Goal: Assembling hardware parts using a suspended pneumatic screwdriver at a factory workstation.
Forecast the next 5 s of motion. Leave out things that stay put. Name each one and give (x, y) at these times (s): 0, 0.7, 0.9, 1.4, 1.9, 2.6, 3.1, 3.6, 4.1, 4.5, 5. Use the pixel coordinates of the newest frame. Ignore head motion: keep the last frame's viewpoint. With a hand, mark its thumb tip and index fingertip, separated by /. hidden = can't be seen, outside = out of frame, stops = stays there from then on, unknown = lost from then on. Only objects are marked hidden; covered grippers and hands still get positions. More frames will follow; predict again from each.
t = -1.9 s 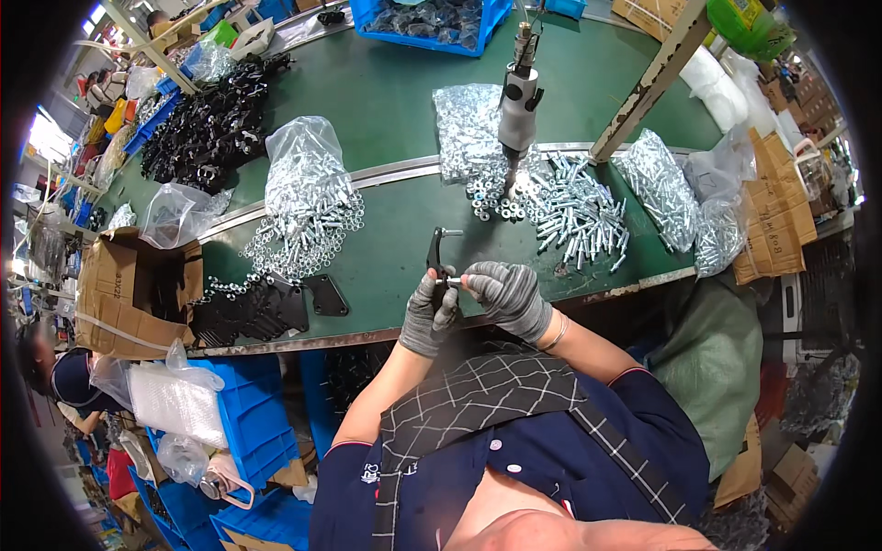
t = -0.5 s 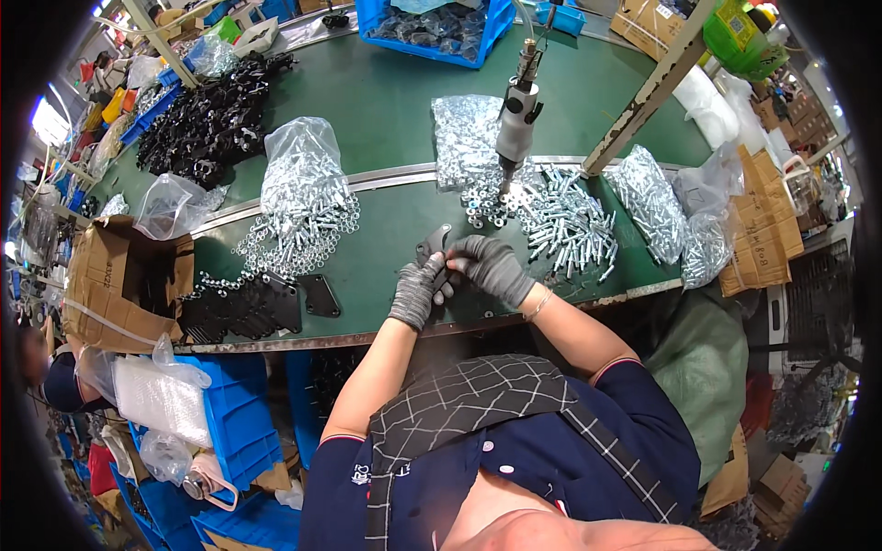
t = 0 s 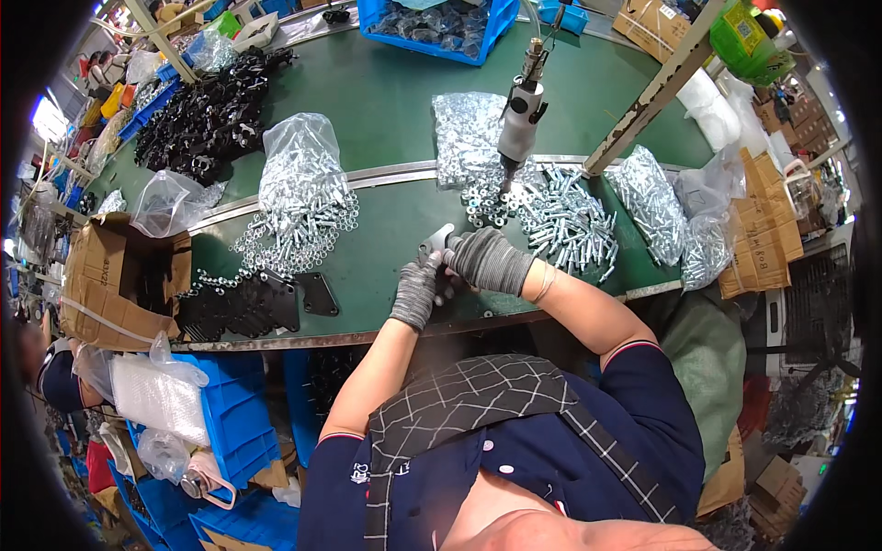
pneumatic screwdriver: (520, 127) (508, 125) (498, 184) (475, 226) (529, 162) (526, 118) stops
black metal plate: (438, 251) (440, 252) (438, 251) (436, 250) (392, 307) hidden hidden hidden hidden hidden hidden
black metal plate: (316, 293) (316, 293) (316, 293) (316, 293) (316, 293) (299, 276) (393, 253) (419, 266) (437, 258) (439, 252) (439, 249)
silver bolt: hidden hidden hidden hidden hidden hidden (460, 261) (435, 286) (457, 277) (453, 261) hidden
silver nut: hidden hidden hidden hidden hidden hidden hidden hidden hidden (522, 228) (451, 255)
left hand: (440, 250)/(450, 266) (441, 253)/(450, 267) (440, 252)/(447, 265) (443, 251)/(453, 262) (384, 314)/(385, 319) (319, 291)/(304, 284) (398, 262)/(405, 262) (407, 275)/(429, 276) (434, 263)/(452, 273) (443, 250)/(452, 264) (445, 250)/(451, 266)
right hand: (455, 270)/(456, 261) (484, 138)/(495, 111) (465, 194)/(476, 160) (447, 232)/(448, 202) (506, 184)/(515, 151) (540, 209)/(547, 206) (470, 263)/(465, 264) (448, 288)/(449, 289) (474, 275)/(474, 269) (525, 227)/(529, 223) (457, 268)/(462, 259)

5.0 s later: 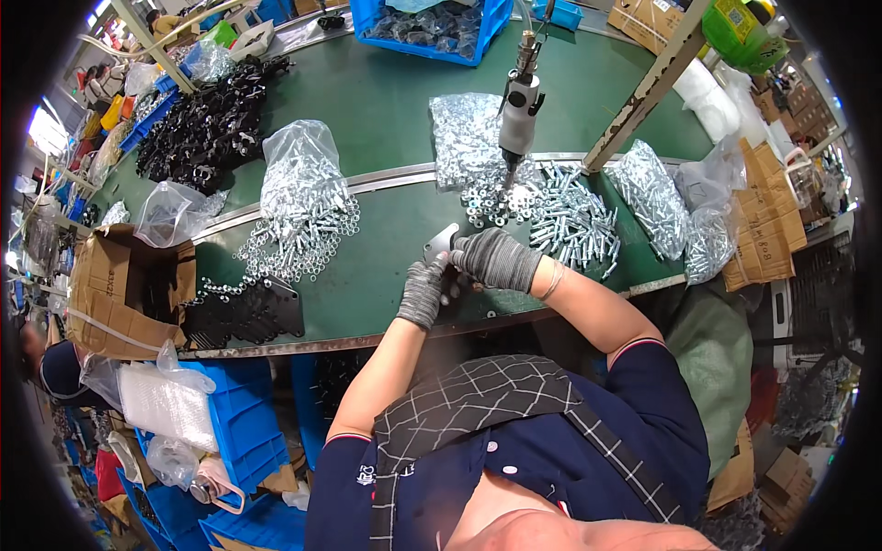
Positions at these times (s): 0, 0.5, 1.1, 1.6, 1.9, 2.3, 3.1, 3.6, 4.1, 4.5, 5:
pneumatic screwdriver: (518, 118) (518, 118) (517, 114) (489, 206) (478, 211) (473, 226) (506, 142) (517, 126) stops
black metal plate: hidden hidden hidden hidden hidden hidden (280, 299) (294, 276) (424, 258) (423, 267) (422, 269)
left hand: (447, 251)/(454, 267) (448, 250)/(453, 264) (449, 252)/(457, 264) (447, 253)/(454, 262) (449, 253)/(455, 263) (448, 252)/(457, 261) (298, 321)/(271, 304) (307, 281)/(308, 282) (424, 263)/(439, 273) (414, 273)/(437, 278) (411, 279)/(435, 276)
right hand: (459, 270)/(464, 260) (456, 270)/(460, 260) (502, 127)/(511, 96) (458, 229)/(463, 187) (452, 235)/(458, 191) (458, 243)/(454, 207) (508, 175)/(518, 142) (544, 225)/(538, 218) (466, 281)/(461, 275) (461, 284)/(455, 281) (453, 291)/(457, 281)

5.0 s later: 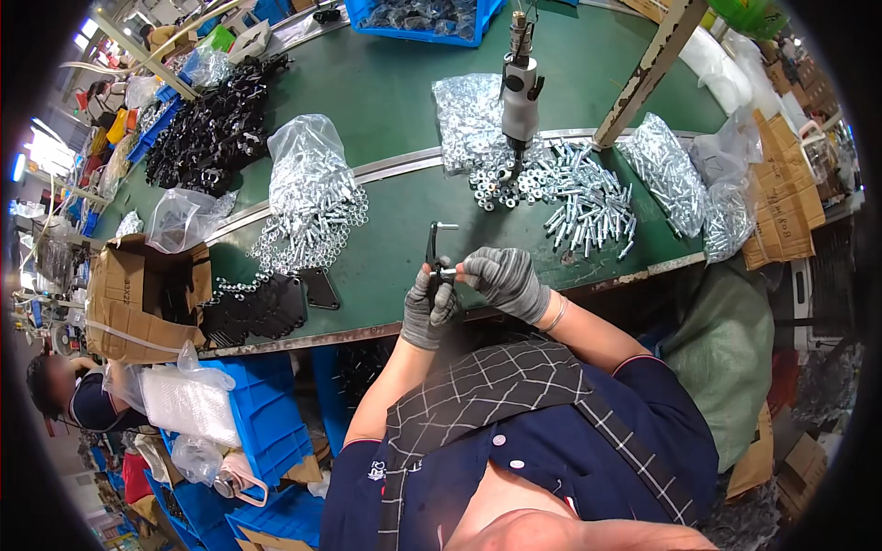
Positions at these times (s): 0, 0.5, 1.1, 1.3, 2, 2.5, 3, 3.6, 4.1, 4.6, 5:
pneumatic screwdriver: (520, 103) (520, 103) (520, 103) (520, 103) (520, 103) (520, 103) (511, 103) (490, 188) (497, 191) (498, 135) (508, 97)
black metal plate: (433, 256) (432, 254) (454, 234) (455, 230) (457, 228) (457, 227) (461, 232) (458, 228) (450, 236) hidden hidden
black metal plate: (318, 288) (318, 288) (318, 288) (318, 288) (318, 288) (318, 288) (318, 288) (318, 288) (318, 288) (316, 286) (293, 283)
silver bolt: (448, 271) (449, 271) (472, 246) (474, 242) hidden hidden (477, 242) hidden hidden hidden hidden
silver nut: hidden hidden (496, 219) (475, 238) (467, 235) (468, 238) (477, 241) (470, 245) (464, 248) hidden hidden
left hand: (422, 267)/(446, 263) (425, 264)/(449, 264) (459, 234)/(470, 244) (462, 232)/(473, 245) (457, 229)/(470, 241) (460, 229)/(472, 240) (459, 226)/(476, 239) (460, 231)/(471, 242) (443, 235)/(455, 242) (331, 286)/(298, 284) (307, 290)/(295, 294)
right hand: (464, 277)/(468, 267) (464, 273)/(472, 267) (494, 222)/(498, 217) (483, 244)/(483, 236) (468, 246)/(469, 238) (468, 244)/(475, 229) (487, 112)/(495, 86) (468, 199)/(470, 169) (469, 195)/(479, 154) (493, 139)/(500, 112) (559, 216)/(552, 207)

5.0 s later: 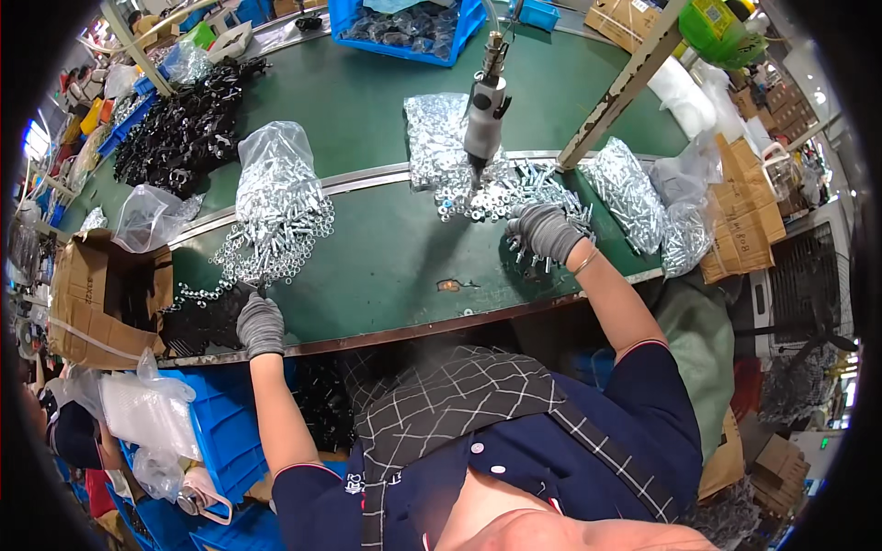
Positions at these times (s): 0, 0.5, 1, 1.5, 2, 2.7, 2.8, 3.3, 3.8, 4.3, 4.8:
pneumatic screwdriver: (484, 121) (484, 121) (484, 121) (484, 121) (484, 121) (484, 121) (484, 121) (484, 121) (466, 149) (449, 211) (447, 217)
black metal plate: (256, 293) (390, 260) (402, 267) (410, 253) (421, 248) (421, 246) (421, 248) (420, 247) (420, 250) (422, 249) (410, 257)
silver nut: hidden hidden hidden (481, 224) (438, 256) (435, 257) (435, 257) (436, 259) (437, 261) (431, 264) (426, 268)
left hand: (270, 301)/(257, 304) (395, 265)/(407, 280) (393, 274)/(415, 275) (415, 254)/(429, 265) (428, 255)/(433, 268) (428, 251)/(431, 262) (431, 251)/(431, 262) (427, 253)/(432, 263) (425, 254)/(431, 261) (431, 253)/(434, 259) (406, 257)/(413, 264)
right hand: (522, 234)/(514, 225) (444, 267)/(443, 263) (434, 280)/(437, 286) (478, 227)/(483, 219) (446, 258)/(442, 250) (442, 265)/(446, 257) (439, 267)/(444, 257) (453, 244)/(457, 213) (462, 157)/(463, 124) (432, 226)/(439, 185) (450, 223)/(450, 186)

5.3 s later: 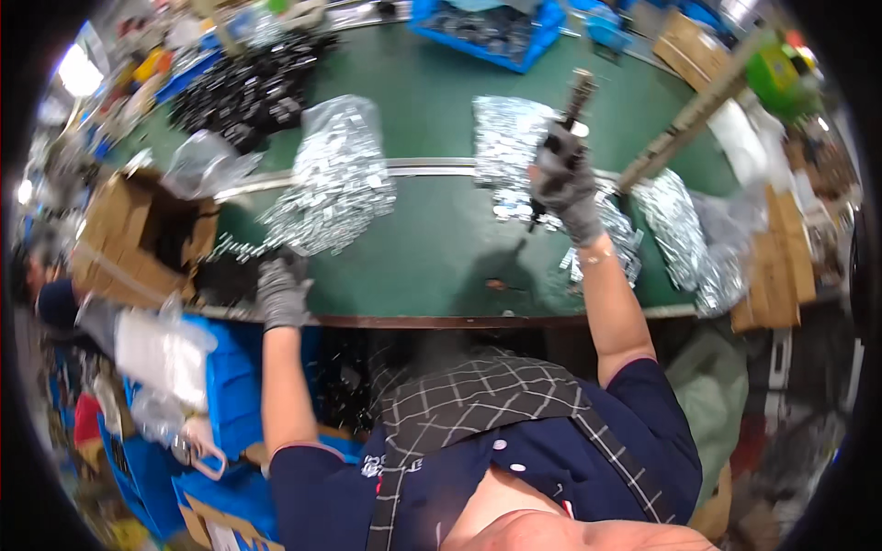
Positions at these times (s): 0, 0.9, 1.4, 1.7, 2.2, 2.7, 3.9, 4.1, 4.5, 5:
pneumatic screwdriver: (557, 158) (570, 127) stops
black metal plate: (287, 264) (431, 248) (451, 257) (453, 253) (463, 254) (478, 248) stops
silver nut: hidden hidden hidden hidden hidden (523, 233) (490, 248) stops
left hand: (308, 283)/(278, 257) (434, 256)/(438, 264) (446, 270)/(460, 268) (445, 266)/(464, 270) (460, 262)/(479, 269) (481, 248)/(489, 262) (483, 245)/(494, 257) (481, 242)/(488, 255) (486, 244)/(492, 258) (479, 246)/(485, 252)
right hand: (563, 156)/(560, 146) (493, 273)/(485, 268) (480, 282)/(475, 281) (482, 281)/(482, 277) (498, 273)/(495, 269) (524, 238)/(525, 232) (501, 266)/(501, 262) (498, 265)/(501, 258) (499, 270)/(500, 258) (492, 272)/(493, 252)

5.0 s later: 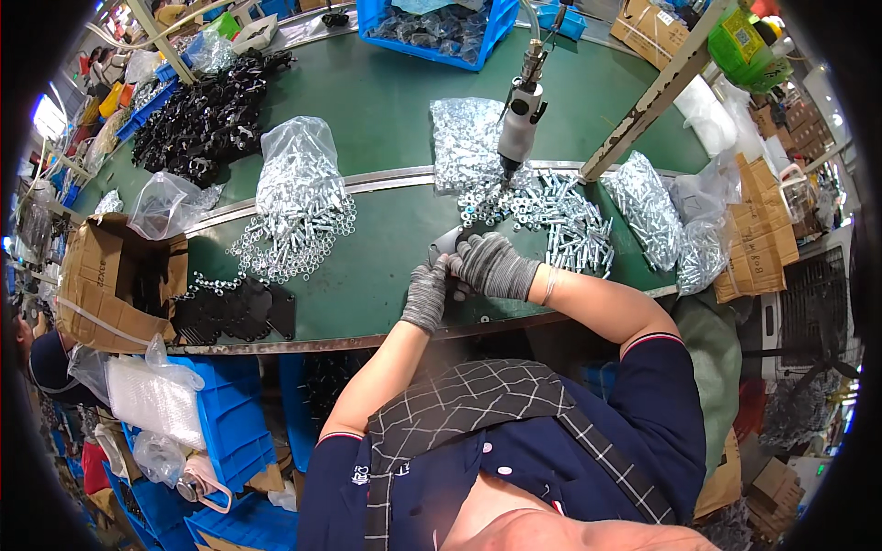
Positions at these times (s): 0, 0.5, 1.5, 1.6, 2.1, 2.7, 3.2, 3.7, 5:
pneumatic screwdriver: (518, 124) (519, 120) (494, 218) (493, 213) (477, 217) (521, 193) (529, 138) stops
black metal plate: (444, 249) (448, 254) (445, 250) (446, 249) (444, 251) (346, 360) hidden hidden hidden
black metal plate: hidden hidden hidden hidden hidden hidden (279, 299) (334, 268) (428, 257)
silver bolt: hidden hidden hidden hidden hidden hidden hidden (498, 257) (444, 267)
left hand: (447, 254)/(454, 259) (447, 253)/(459, 264) (445, 254)/(459, 267) (446, 253)/(459, 267) (447, 253)/(458, 263) (316, 323)/(321, 319) (295, 319)/(272, 300) (342, 277)/(347, 280) (431, 256)/(444, 270)
right hand: (462, 279)/(460, 259) (522, 114)/(550, 96) (467, 233)/(471, 193) (469, 233)/(473, 189) (456, 237)/(461, 197) (522, 195)/(525, 160) (547, 226)/(532, 208) (511, 264)/(499, 254) (464, 241)/(468, 235)

